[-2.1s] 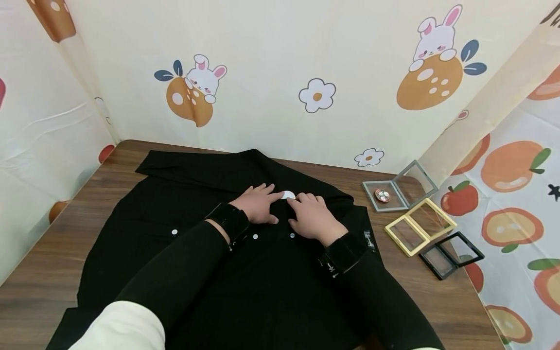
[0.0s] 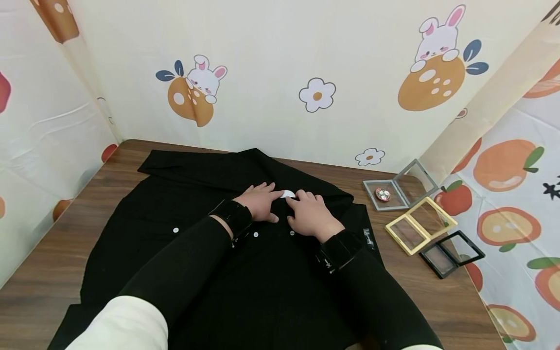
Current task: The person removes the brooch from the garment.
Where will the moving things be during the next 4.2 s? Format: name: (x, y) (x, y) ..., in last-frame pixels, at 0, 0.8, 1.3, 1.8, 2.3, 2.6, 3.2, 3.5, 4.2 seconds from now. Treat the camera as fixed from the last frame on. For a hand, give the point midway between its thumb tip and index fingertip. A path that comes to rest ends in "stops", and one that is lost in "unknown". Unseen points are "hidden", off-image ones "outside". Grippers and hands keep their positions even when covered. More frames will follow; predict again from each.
red round brooch with white back: (288, 194) (288, 195) (287, 195) (287, 195) (289, 195) (289, 195) (285, 194) (280, 193) (271, 193)

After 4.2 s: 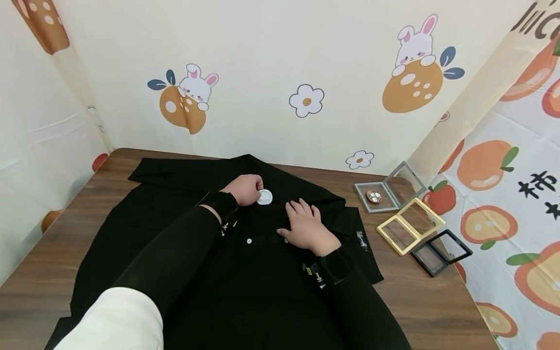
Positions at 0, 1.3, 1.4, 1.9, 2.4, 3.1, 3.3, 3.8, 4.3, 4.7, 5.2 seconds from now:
red round brooch with white back: (264, 197) (266, 185) (265, 187) (256, 196) (260, 203) (265, 207) stops
left hand: (257, 192) (258, 190) (257, 193) (250, 203) (253, 209) (257, 214) (258, 217) (260, 218) (260, 217) (260, 216) (261, 210)
right hand: (281, 217) (275, 203) (274, 204) (265, 206) (265, 214) (268, 213) (268, 215) (268, 211) stops

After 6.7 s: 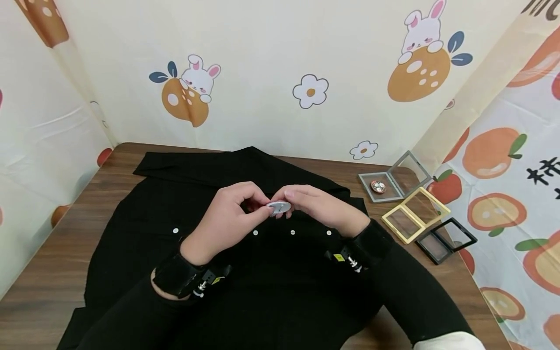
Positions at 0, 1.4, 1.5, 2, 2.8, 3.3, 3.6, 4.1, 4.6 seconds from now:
red round brooch with white back: (279, 207) (295, 225) (298, 227) (336, 212) (410, 220) (415, 218) (407, 218) (400, 218) (400, 221)
left hand: (272, 210) (277, 221) (276, 220) (264, 213) (262, 221) (263, 222) (263, 223) stops
right hand: (276, 200) (290, 223) (294, 225) (330, 216) (405, 220) (412, 218) (409, 219) (403, 221) (403, 222)

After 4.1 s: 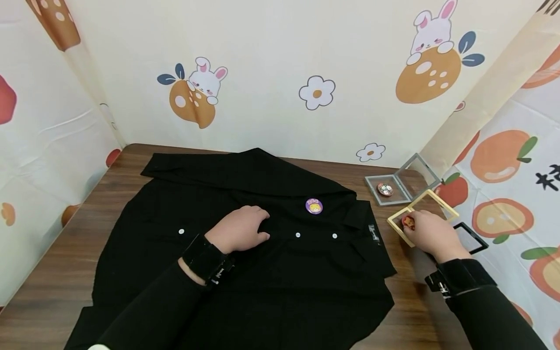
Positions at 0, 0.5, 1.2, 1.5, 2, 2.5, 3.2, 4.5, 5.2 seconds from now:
left hand: (268, 227) (268, 228) (268, 229) (267, 229) (268, 228) (298, 213) (301, 205) unknown
right hand: (412, 225) (411, 226) (412, 225) (413, 227) (381, 211) (330, 202) (319, 209) (320, 204) (319, 198)

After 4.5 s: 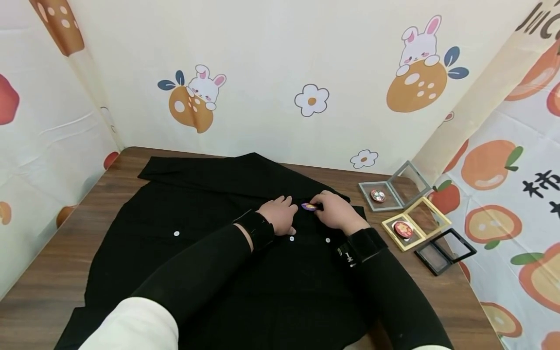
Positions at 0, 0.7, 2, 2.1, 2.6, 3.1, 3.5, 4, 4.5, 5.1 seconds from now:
purple and yellow round brooch with white back: (310, 207) (309, 201) (307, 195) stops
right hand: (314, 208) (313, 201) (312, 197) (313, 197) (312, 200) (310, 198) (309, 198) (308, 197) (309, 199) (306, 202)

